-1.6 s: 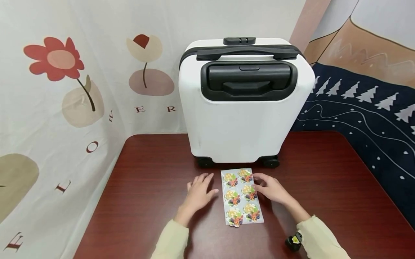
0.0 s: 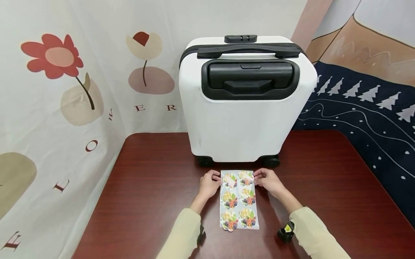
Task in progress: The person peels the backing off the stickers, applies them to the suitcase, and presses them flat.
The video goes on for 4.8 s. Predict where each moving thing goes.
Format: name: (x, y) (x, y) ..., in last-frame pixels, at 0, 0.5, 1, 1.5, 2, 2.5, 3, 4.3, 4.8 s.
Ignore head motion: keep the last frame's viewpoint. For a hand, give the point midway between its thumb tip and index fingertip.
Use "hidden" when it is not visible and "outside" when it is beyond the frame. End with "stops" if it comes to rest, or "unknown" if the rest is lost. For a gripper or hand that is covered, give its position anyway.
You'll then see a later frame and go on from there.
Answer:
colorful fruit sticker: (230, 181) (231, 182) (231, 180) (231, 181) (235, 183) (235, 185) (235, 185) (239, 182) (236, 180)
right hand: (248, 179) (252, 178) (253, 178) (252, 174) (235, 178) (234, 181) (235, 182) (239, 180) (236, 178)

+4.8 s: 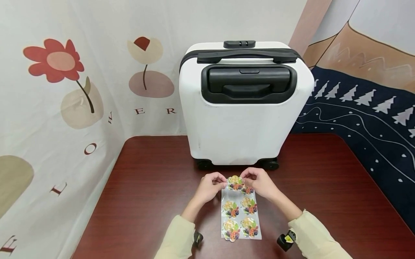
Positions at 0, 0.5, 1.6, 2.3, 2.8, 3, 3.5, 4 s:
colorful fruit sticker: (235, 183) (230, 172) (209, 130) (204, 117) stops
left hand: (221, 184) (215, 172) (193, 129) (188, 116) stops
right hand: (235, 180) (230, 168) (212, 128) (207, 115) stops

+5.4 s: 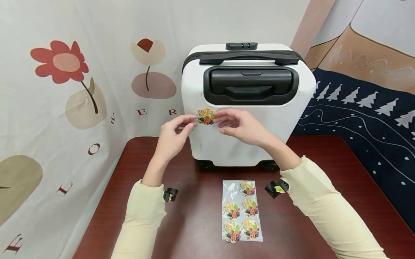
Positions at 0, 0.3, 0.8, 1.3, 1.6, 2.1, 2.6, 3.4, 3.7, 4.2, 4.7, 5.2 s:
left hand: (190, 121) (189, 121) (189, 122) (190, 123) (190, 123) (190, 123) (191, 125) (195, 146) (200, 161) (207, 183) (214, 188) (218, 188)
right hand: (211, 123) (203, 119) (204, 130) (207, 121) (210, 128) (203, 123) (208, 127) (224, 147) (233, 160) (246, 179) (253, 190) (251, 190)

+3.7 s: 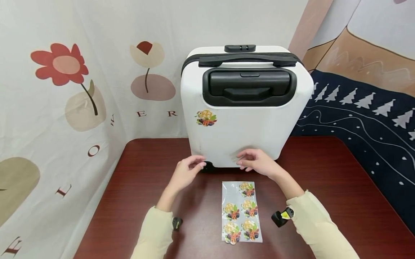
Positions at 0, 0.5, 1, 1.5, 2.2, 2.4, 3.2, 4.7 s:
fruit sticker backing sheet: (241, 211) (241, 211) (241, 211) (241, 210) (239, 213) (239, 212) (237, 204) (236, 203)
left hand: (199, 162) (207, 184) (213, 189) (217, 189) (215, 187) (215, 186) (214, 181) (213, 185)
right hand: (232, 160) (246, 180) (252, 190) (250, 190) (251, 190) (251, 188) (251, 183) (253, 179)

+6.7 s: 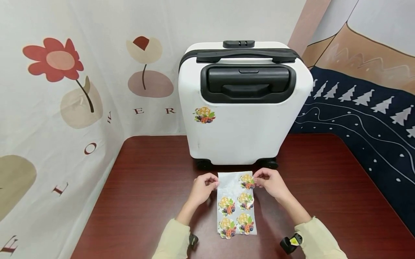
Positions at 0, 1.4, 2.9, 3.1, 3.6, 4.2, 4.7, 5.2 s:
colorful fruit sticker: (247, 182) (240, 181) (232, 165) (230, 161) (229, 151) (229, 136) (230, 124) (230, 119)
left hand: (213, 183) (220, 180) (217, 165) (216, 161) (214, 151) (214, 136) (214, 125) (215, 120)
right hand: (248, 180) (240, 179) (234, 162) (232, 158) (231, 148) (232, 133) (234, 122) (235, 117)

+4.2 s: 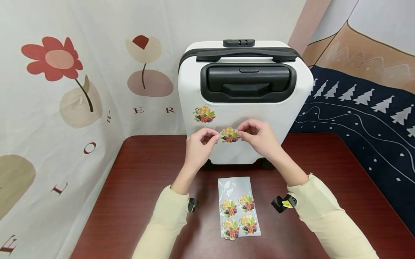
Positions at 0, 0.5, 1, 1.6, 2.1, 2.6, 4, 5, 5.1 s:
colorful fruit sticker: (230, 135) (230, 124) (230, 119) (231, 116) stops
left hand: (214, 135) (214, 125) (215, 120) (216, 116) (216, 114) (215, 113) (214, 119) stops
right hand: (232, 133) (234, 121) (235, 117) (234, 115) (234, 114) (234, 113) (226, 115) (228, 126) (226, 121)

